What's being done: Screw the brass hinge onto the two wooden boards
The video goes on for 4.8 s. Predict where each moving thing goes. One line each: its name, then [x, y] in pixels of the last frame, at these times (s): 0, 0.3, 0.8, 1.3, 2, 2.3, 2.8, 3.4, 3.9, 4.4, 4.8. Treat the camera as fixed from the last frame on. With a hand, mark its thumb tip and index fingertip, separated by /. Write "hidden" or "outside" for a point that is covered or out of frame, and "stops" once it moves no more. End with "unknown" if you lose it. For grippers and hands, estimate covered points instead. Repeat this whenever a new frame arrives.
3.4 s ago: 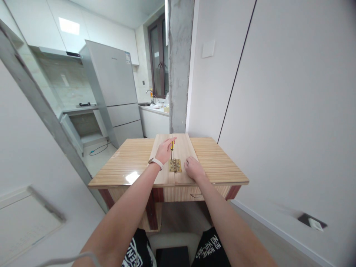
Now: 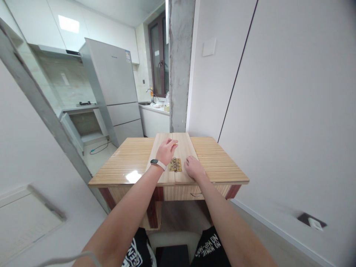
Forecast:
left hand: [177, 145]/[179, 143] [174, 145]/[180, 139] [177, 145]/[180, 140] [176, 145]/[177, 140] [174, 146]/[179, 139] [175, 146]/[177, 140] [174, 147]/[177, 139] [173, 147]/[175, 139] stops

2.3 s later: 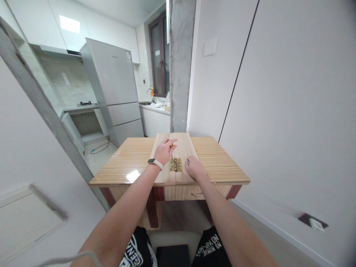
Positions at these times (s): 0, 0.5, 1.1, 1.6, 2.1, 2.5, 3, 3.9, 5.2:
left hand: [175, 146]/[178, 140] [174, 147]/[177, 140] [174, 147]/[176, 139] [174, 147]/[177, 139] [173, 146]/[175, 137] [173, 147]/[176, 137] [174, 148]/[176, 138] [173, 148]/[174, 137] [173, 153]/[174, 151]
right hand: [186, 162]/[187, 163] [186, 161]/[187, 163] [186, 162]/[187, 163] [186, 162]/[187, 163] [186, 162]/[187, 163] [186, 162]/[186, 163] [186, 162]/[187, 163] [186, 162]/[187, 163] [170, 149]/[173, 144]

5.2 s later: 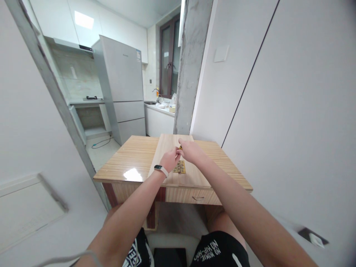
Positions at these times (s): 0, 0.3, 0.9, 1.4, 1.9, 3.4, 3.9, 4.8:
yellow and black screwdriver: [180, 150] [179, 151] [178, 151] [178, 154] [187, 153] stops
left hand: [180, 154]/[181, 153] [180, 154]/[180, 153] [179, 154]/[179, 154] [173, 160]/[177, 158] [172, 158]/[173, 159] [179, 175]/[176, 160] stops
right hand: [178, 151]/[180, 146] [180, 151]/[180, 151] [175, 150]/[180, 148] [182, 152]/[180, 152] [193, 154]/[190, 153] [190, 149]/[192, 151] [185, 146]/[189, 146] [181, 145]/[188, 145]

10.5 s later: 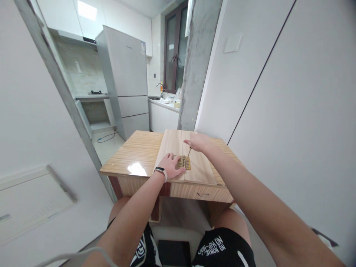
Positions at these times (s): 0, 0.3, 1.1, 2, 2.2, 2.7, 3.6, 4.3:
right hand: [184, 141]/[191, 138] [189, 143]/[191, 142] [188, 141]/[192, 142] [192, 143]/[193, 143] [193, 144]/[191, 143] [186, 140]/[191, 142] stops

